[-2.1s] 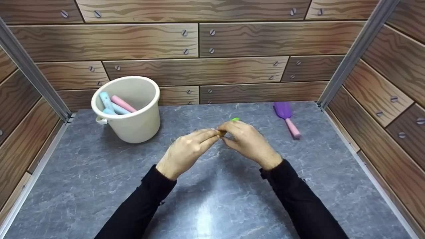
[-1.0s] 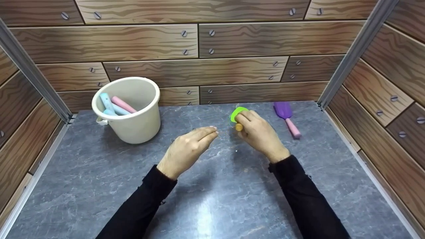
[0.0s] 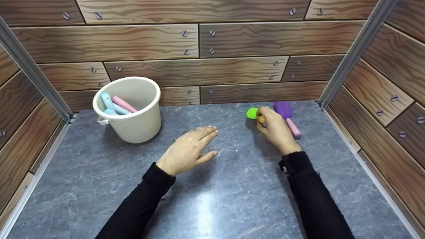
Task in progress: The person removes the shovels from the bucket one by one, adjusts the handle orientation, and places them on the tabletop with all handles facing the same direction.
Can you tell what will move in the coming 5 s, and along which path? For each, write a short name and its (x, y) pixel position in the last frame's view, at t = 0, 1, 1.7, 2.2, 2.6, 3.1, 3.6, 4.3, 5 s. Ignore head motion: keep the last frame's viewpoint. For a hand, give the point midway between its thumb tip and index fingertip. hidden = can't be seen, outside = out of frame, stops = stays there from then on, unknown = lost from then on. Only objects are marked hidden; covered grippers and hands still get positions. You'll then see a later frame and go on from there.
green trowel with wooden handle: (256, 116) (265, 113) stops
left hand: (224, 145) (224, 148) (223, 147) (220, 145) (213, 138) (199, 127) (187, 119) (170, 112) (157, 109)
right hand: (263, 124) (273, 121) (272, 129) (270, 130) (264, 122) (250, 121) (242, 124) (231, 130) (224, 135)

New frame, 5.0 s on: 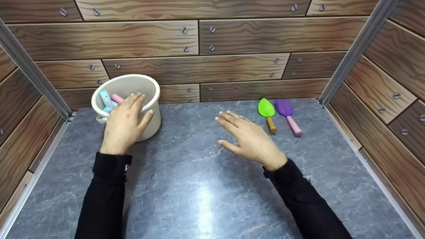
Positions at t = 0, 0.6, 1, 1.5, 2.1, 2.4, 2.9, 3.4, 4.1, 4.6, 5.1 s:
light blue square-bladed shovel: (107, 102) (107, 102) (107, 102) hidden hidden hidden (110, 104) (109, 101) (101, 100) (97, 98) (92, 93)
left hand: (157, 107) (145, 102) (138, 100) (131, 99) (125, 100) (124, 104) (124, 106) (122, 101) (113, 93) (106, 86) (98, 75)
right hand: (224, 133) (219, 137) (215, 141) unknown

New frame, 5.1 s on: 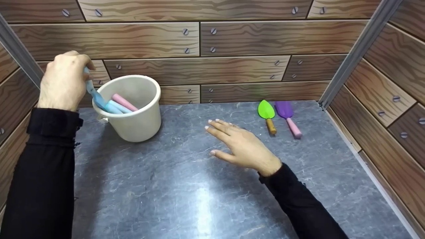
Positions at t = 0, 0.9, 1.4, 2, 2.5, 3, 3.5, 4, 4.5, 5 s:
light blue square-bladed shovel: (94, 94) (105, 79) (115, 78) (125, 76) (136, 77) (148, 81) (161, 89) (172, 96) (184, 103) (197, 112)
left hand: (100, 75) (105, 69) (117, 73) (129, 78) (139, 81) (152, 86) (164, 94) (175, 101) (186, 109) (196, 119)

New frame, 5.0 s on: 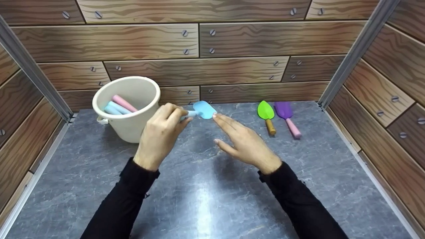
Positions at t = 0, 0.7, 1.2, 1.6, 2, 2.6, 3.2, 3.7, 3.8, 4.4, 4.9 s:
light blue square-bladed shovel: (196, 113) (211, 125) (213, 135) (214, 135) (216, 134) (219, 131) (237, 120) (244, 116) (244, 116) (248, 115) (249, 113)
left hand: (195, 119) (208, 135) (214, 142) (216, 143) (217, 141) (217, 139) (218, 141) (218, 144) (218, 145) (221, 152) (223, 155)
right hand: (221, 131) (221, 131) (221, 138) (222, 138) (224, 137) (231, 133) (244, 124) (249, 123) (250, 123) (253, 121) (255, 119)

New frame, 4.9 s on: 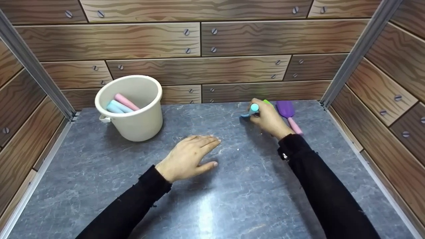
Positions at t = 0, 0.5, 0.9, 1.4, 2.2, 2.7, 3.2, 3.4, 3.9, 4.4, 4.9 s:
left hand: (224, 154) (224, 156) (224, 156) (224, 157) (223, 158) (222, 158) (217, 148) (212, 141) (201, 128) (188, 111) (170, 98)
right hand: (257, 118) (254, 116) (254, 116) (251, 122) (248, 131) (249, 133) (247, 123) (246, 121) (242, 122) (240, 124) (235, 127)

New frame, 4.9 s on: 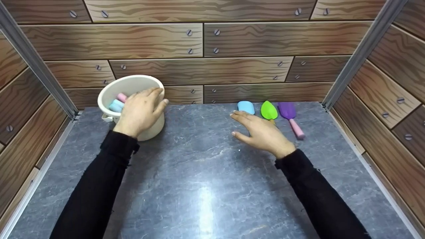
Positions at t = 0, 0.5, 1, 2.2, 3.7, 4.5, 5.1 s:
garden tool with pale blue handle: (119, 104) hidden hidden hidden (135, 105) (135, 103) (135, 97)
left hand: (172, 98) (152, 93) (140, 97) (138, 104) (138, 99) (142, 99) (142, 91)
right hand: (236, 127) (231, 131) (225, 137) (220, 144) stops

